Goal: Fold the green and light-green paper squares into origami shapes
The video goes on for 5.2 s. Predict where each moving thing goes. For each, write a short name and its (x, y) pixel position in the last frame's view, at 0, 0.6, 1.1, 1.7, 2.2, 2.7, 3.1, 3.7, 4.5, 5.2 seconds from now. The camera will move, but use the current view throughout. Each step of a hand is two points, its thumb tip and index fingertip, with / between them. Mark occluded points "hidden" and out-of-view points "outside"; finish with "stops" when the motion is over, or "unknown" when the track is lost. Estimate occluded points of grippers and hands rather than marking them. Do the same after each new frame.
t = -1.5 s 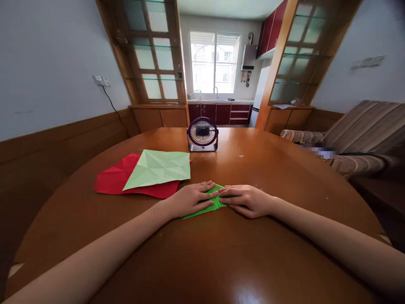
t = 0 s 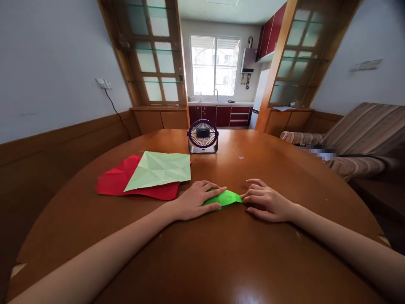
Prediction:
bright green folded origami paper: (223, 199) (219, 202) (214, 205) (214, 201) (214, 201) (214, 191) (218, 185) (216, 183) (211, 186) (211, 189)
left hand: (220, 208)/(228, 192) (217, 198)/(226, 195) (205, 207)/(217, 199) (205, 212)/(212, 200) (203, 208)/(209, 200) (207, 199)/(205, 199) (209, 194)/(211, 194) (208, 193)/(200, 193) (205, 195)/(203, 200) (205, 198)/(190, 207)
right hand: (249, 211)/(242, 206) (248, 207)/(239, 204) (237, 196)/(230, 192) (222, 199)/(215, 198) (229, 201)/(216, 199) (229, 204)/(216, 197) (224, 192)/(221, 195) (223, 188)/(229, 192) (218, 196)/(204, 189) (214, 191)/(204, 185)

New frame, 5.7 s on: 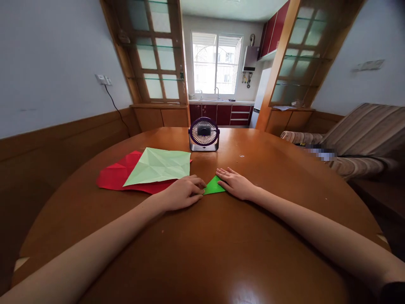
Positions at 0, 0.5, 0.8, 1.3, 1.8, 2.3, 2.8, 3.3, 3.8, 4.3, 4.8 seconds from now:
left hand: (203, 196)/(202, 202) (201, 196)/(206, 200) (200, 198)/(200, 203) (200, 196)/(198, 204) (195, 197)/(202, 200) (197, 194)/(201, 202) (202, 194)/(204, 199) (208, 191)/(209, 186) (207, 188)/(212, 188) (203, 187)/(207, 191) (202, 190)/(206, 191)
right hand: (218, 183)/(214, 173) (212, 195)/(204, 184) (210, 200)/(205, 183) (211, 211)/(204, 186) unknown

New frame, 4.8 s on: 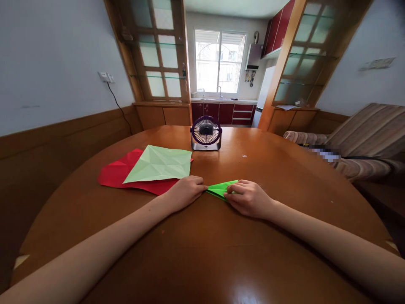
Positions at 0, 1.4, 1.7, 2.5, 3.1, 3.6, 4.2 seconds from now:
left hand: (204, 190)/(208, 191) (200, 189)/(206, 189) (198, 189)/(206, 189) (200, 188)/(201, 191) (202, 196)/(208, 191) (206, 202)/(211, 192) (218, 210)/(221, 195)
right hand: (228, 198)/(226, 199) (235, 206)/(223, 205) (232, 205)/(221, 197) (231, 205)/(217, 203) (232, 206)/(218, 202) (236, 208)/(220, 202) (236, 208)/(221, 204)

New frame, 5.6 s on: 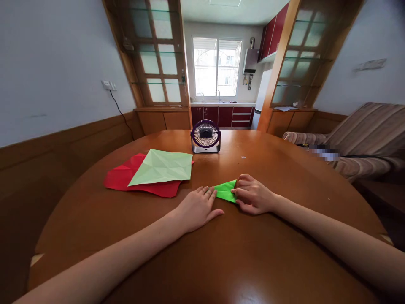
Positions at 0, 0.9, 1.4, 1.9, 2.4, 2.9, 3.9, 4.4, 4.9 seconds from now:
left hand: (224, 213)/(218, 193) (214, 203)/(207, 195) (212, 191)/(208, 190) (210, 195)/(206, 193) (209, 192)/(208, 195) (214, 201)/(215, 202) (211, 197)/(205, 196) (211, 197)/(205, 199) (211, 198)/(204, 200)
right hand: (238, 202)/(235, 200) (238, 199)/(236, 200) (225, 199)/(232, 196) (227, 195)/(231, 178) (233, 197)/(226, 189) (234, 200)/(228, 199) (227, 187)/(232, 183) (228, 188)/(226, 182) (228, 204)/(212, 199)

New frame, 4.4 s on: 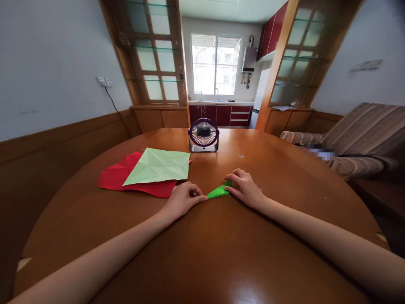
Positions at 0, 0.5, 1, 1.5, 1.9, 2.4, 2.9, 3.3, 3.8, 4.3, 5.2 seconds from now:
left hand: (208, 197)/(202, 198) (209, 198)/(202, 200) (206, 197)/(201, 199) (205, 198)/(201, 200) (208, 196)/(205, 199) (206, 196)/(208, 196) (207, 201)/(217, 200) (207, 203)/(217, 200) (209, 205)/(214, 202) (212, 206)/(215, 200) (208, 199)/(205, 205)
right hand: (226, 187)/(224, 181) (226, 204)/(210, 198) (225, 205)/(209, 198) (224, 205)/(209, 197) (225, 204)/(210, 196) (228, 196)/(216, 189) (229, 195)/(217, 189) (228, 203)/(215, 198) (230, 201)/(215, 199) (234, 200)/(224, 199) (238, 197)/(235, 202)

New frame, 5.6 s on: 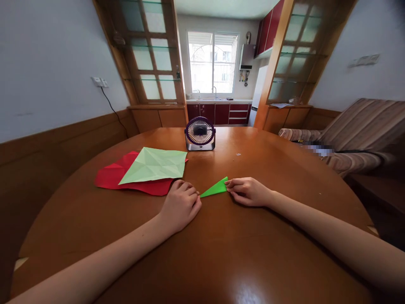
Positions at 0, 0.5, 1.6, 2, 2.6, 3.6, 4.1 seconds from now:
bright green folded origami paper: (217, 188) (216, 188) (210, 184) (213, 186) stops
left hand: (200, 196)/(200, 201) (198, 195)/(196, 202) (196, 190)/(199, 189) (200, 189)/(202, 189) (207, 187)/(208, 188) (202, 190)/(203, 192) (195, 190)/(198, 192)
right hand: (233, 194)/(230, 199) (233, 195)/(230, 199) (219, 184)/(215, 181) (217, 189)/(214, 182) (211, 186)/(210, 185) (219, 187)/(217, 187) (220, 187)/(221, 188)

